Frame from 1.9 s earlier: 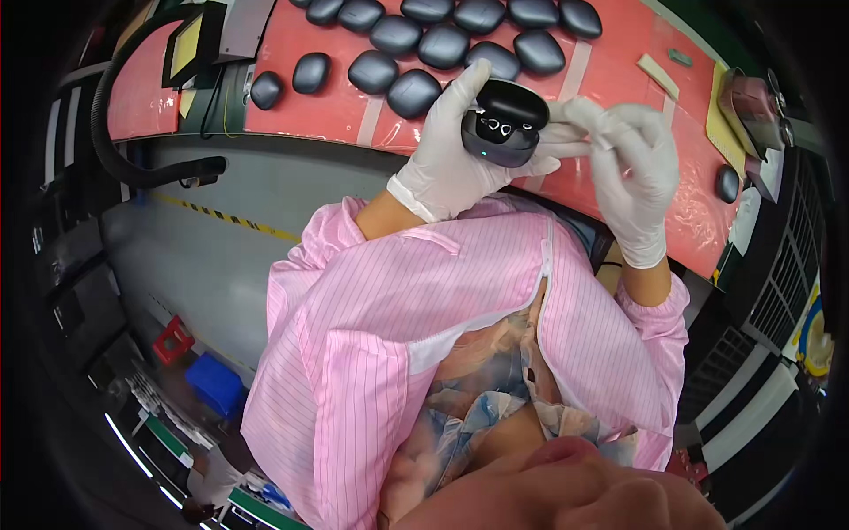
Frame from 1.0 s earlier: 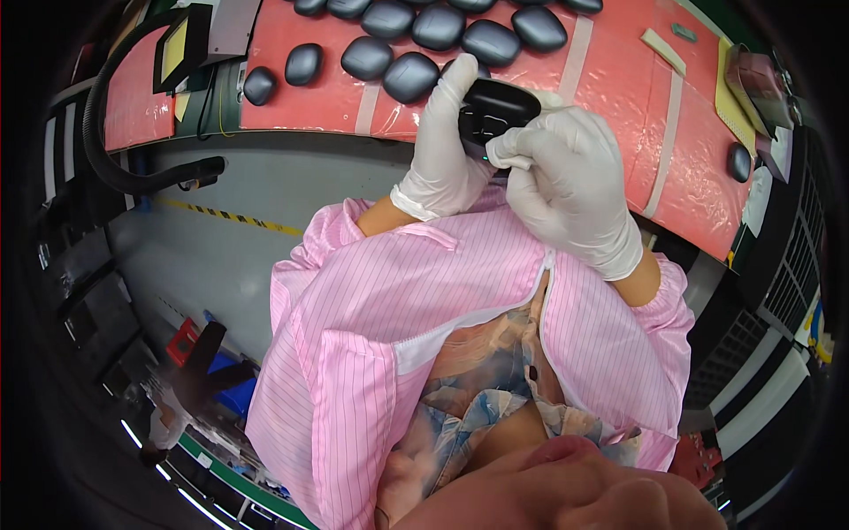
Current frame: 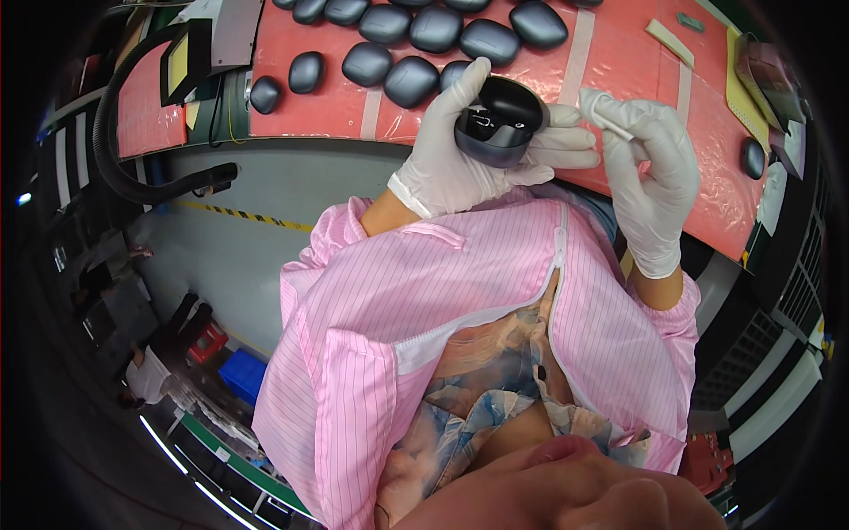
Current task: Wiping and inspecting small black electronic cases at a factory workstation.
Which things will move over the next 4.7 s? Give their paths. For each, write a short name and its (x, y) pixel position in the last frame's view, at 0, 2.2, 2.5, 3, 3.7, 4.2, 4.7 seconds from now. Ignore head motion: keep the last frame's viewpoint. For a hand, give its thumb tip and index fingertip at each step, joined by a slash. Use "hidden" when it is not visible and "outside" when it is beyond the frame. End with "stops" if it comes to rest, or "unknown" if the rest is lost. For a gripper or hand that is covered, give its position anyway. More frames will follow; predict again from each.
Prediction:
dark gray earbud case: (500, 121) (481, 95) (480, 90) (494, 101) (490, 84) (524, 123) (527, 92)
white wiping cloth: (601, 113) (510, 135) (547, 92) (594, 92) (589, 96) (521, 84) (634, 65)
left hand: (468, 53)/(570, 114) (489, 115)/(486, 42) (420, 49)/(501, 41) (439, 44)/(526, 67) (422, 30)/(518, 65) (483, 45)/(565, 85) (516, 61)/(566, 51)
right hand: (603, 139)/(596, 116) (508, 148)/(508, 130) (534, 120)/(511, 103) (597, 108)/(581, 86) (593, 111)/(581, 91) (557, 100)/(522, 74) (609, 95)/(611, 61)

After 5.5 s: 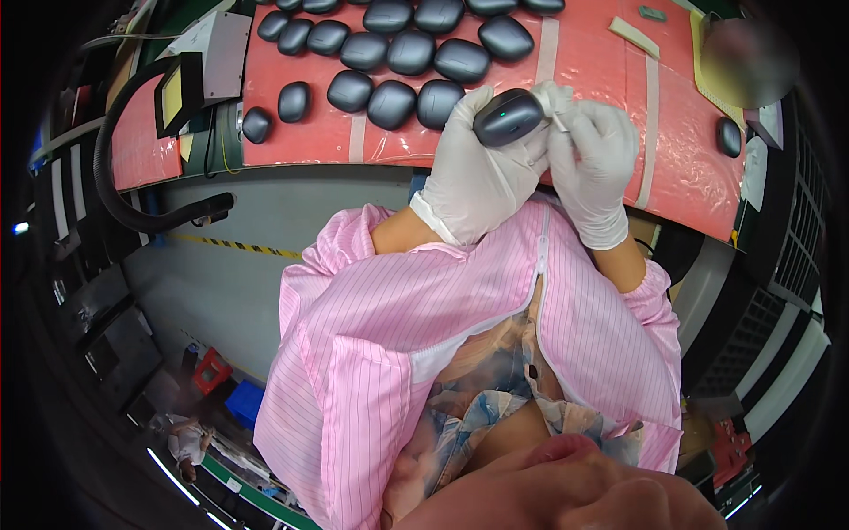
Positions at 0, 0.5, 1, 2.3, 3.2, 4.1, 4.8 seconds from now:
dark gray earbud case: (508, 117) (529, 131) (547, 123) (700, 134) (820, 270) hidden hidden
white wiping cloth: (557, 106) (615, 106) (600, 99) (618, 103) stops
dark gray earbud case: (728, 135) (728, 135) (728, 135) (721, 129) (823, 281) hidden hidden
left hand: (484, 88)/(544, 89) (514, 93)/(569, 102) (552, 129)/(568, 86) (604, 150)/(588, 92) (609, 98)/(587, 61) (633, 157)/(611, 107) (604, 205)/(606, 163)
right hand: (555, 124)/(544, 93) (547, 157)/(555, 75) (581, 151)/(607, 76) (705, 140)/(715, 136) (821, 260)/(822, 276) (794, 319)/(799, 323) (681, 232)/(668, 235)

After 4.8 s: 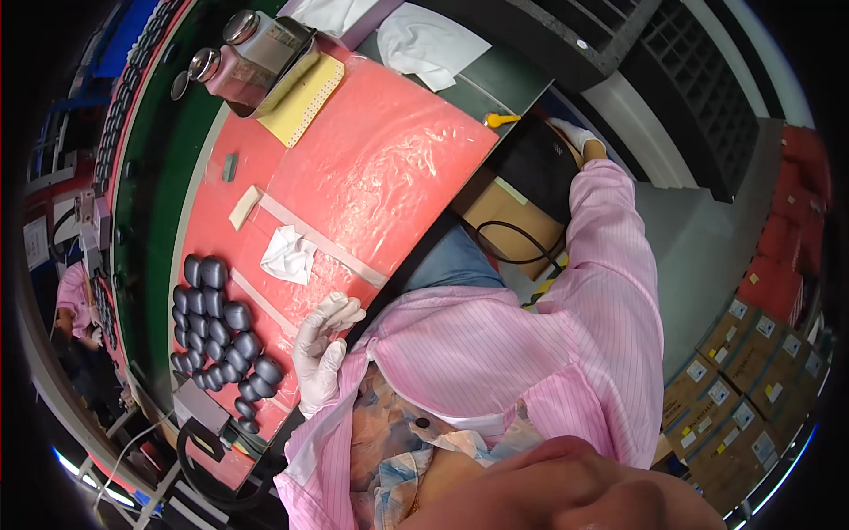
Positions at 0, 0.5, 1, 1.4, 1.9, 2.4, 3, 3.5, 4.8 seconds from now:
dark gray earbud case: hidden hidden hidden hidden (141, 91) (141, 91) (141, 91) hidden (204, 215)
left hand: (343, 344)/(332, 299) (341, 340)/(332, 291) (323, 360)/(312, 310) (276, 390)/(262, 351) (129, 194)/(113, 199) (126, 235)/(118, 244) (139, 185)/(134, 181) (171, 108)/(166, 91) (205, 246)/(188, 179)
right hand: (549, 119)/(550, 131) (557, 116)/(567, 119) (525, 176)/(528, 134) (326, 250)/(299, 261) (233, 261)/(220, 268) (236, 252)/(236, 249) (229, 260)/(229, 258) (221, 229)/(232, 236) (196, 210)/(194, 174)

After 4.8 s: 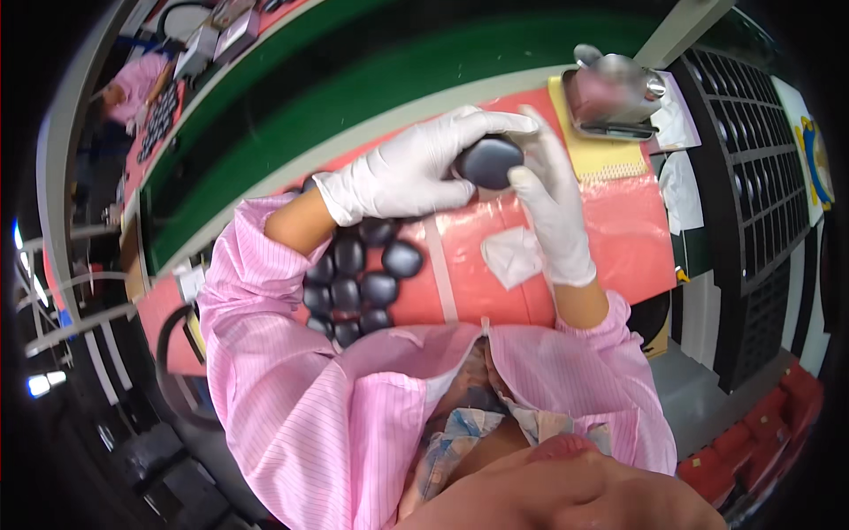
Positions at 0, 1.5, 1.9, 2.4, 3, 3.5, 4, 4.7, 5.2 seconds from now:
white wiping cloth: (511, 256) (496, 240) (511, 230) (612, 50) (423, 330) (430, 311) (420, 323) (408, 329) (401, 349)
dark gray earbud case: (491, 162) (339, 387) (292, 372) (319, 376) (406, 326) (403, 335) (387, 337) (392, 333) (385, 318)
left hand: (469, 188)/(525, 126) (318, 370)/(350, 363) (275, 374)/(281, 357) (273, 371)/(314, 333) (355, 312)/(401, 305) (357, 346)/(415, 299) (344, 363)/(383, 304) (338, 357)/(383, 293) (340, 351)/(377, 284)
right hand: (516, 161)/(513, 121) (502, 250)/(497, 235) (521, 237)/(512, 228) (613, 50)/(609, 33) (447, 331)/(413, 335) (454, 319)/(432, 315) (437, 333)/(421, 327) (424, 335)/(405, 332) (410, 358)/(402, 347)

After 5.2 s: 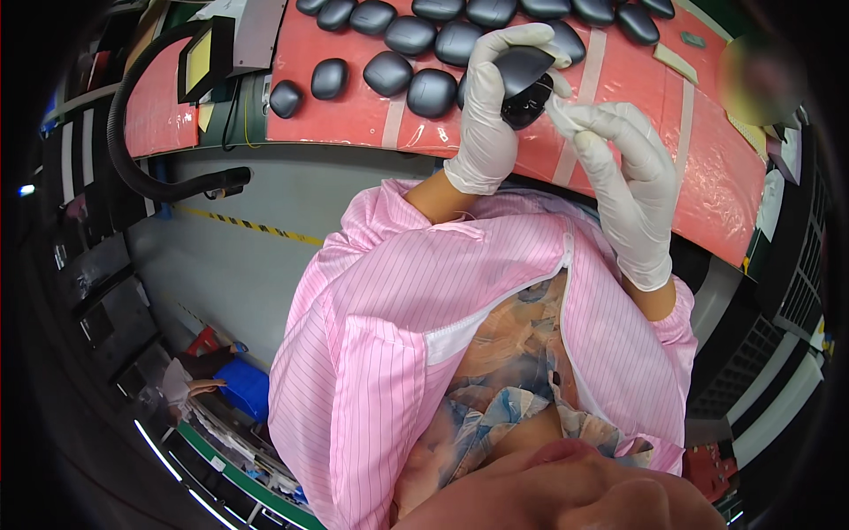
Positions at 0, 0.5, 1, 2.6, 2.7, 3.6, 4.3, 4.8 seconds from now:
white wiping cloth: (562, 117) (555, 96) (512, 111) (562, 133) (574, 127) (568, 180) (625, 139) (573, 151)
dark gray earbud case: (523, 85) (520, 73) (505, 85) (534, 137) (535, 137) (557, 147) (562, 129) (584, 132)
left hand: (473, 67)/(543, 40) (543, 92)/(520, 32) (439, 51)/(524, 42) (507, 62)/(573, 112) (505, 63)/(577, 113) (538, 90)/(577, 111) (521, 68)/(590, 118) (577, 108)/(612, 111)
right hand: (570, 133)/(567, 113) (542, 124)/(541, 110) (533, 135)/(503, 116) (599, 143)/(582, 126) (606, 146)/(594, 124) (590, 182)/(578, 168) (638, 156)/(627, 139) (610, 167)/(599, 146)

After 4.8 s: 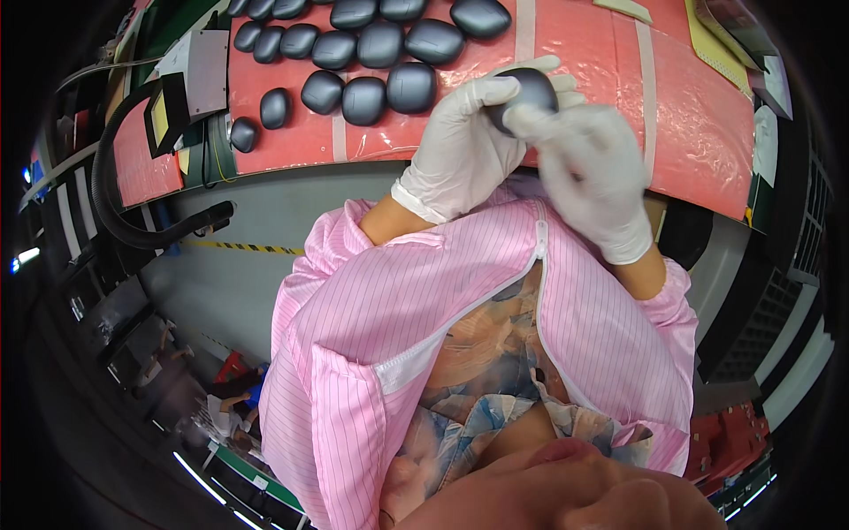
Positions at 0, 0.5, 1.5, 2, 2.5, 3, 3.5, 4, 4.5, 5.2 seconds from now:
white wiping cloth: (528, 122) (557, 81) (586, 81) (590, 67) (581, 87) (588, 79) (605, 88) stops
dark gray earbud case: (523, 99) (514, 104) (525, 110) (528, 107) (529, 109) (549, 101) (728, 112) (741, 122) stops
dark gray earbud case: hidden hidden hidden hidden hidden hidden outside (632, 12) (597, 97) (576, 151)
left hand: (506, 75)/(553, 70) (485, 76)/(546, 85) (479, 50)/(566, 85) (534, 110)/(546, 75) (547, 146)/(510, 22) (561, 139)/(522, 9) outside (640, 2)/outside (572, 131)/(557, 75) (571, 199)/(549, 95)
right hand: (564, 131)/(543, 110) (552, 113)/(541, 82) (600, 101)/(594, 72) (596, 95)/(580, 63) (595, 102)/(581, 79) (603, 106)/(585, 66) (727, 108)/(737, 103) (676, 38)/(669, 2) (596, 99)/(590, 54) (614, 128)/(592, 103)

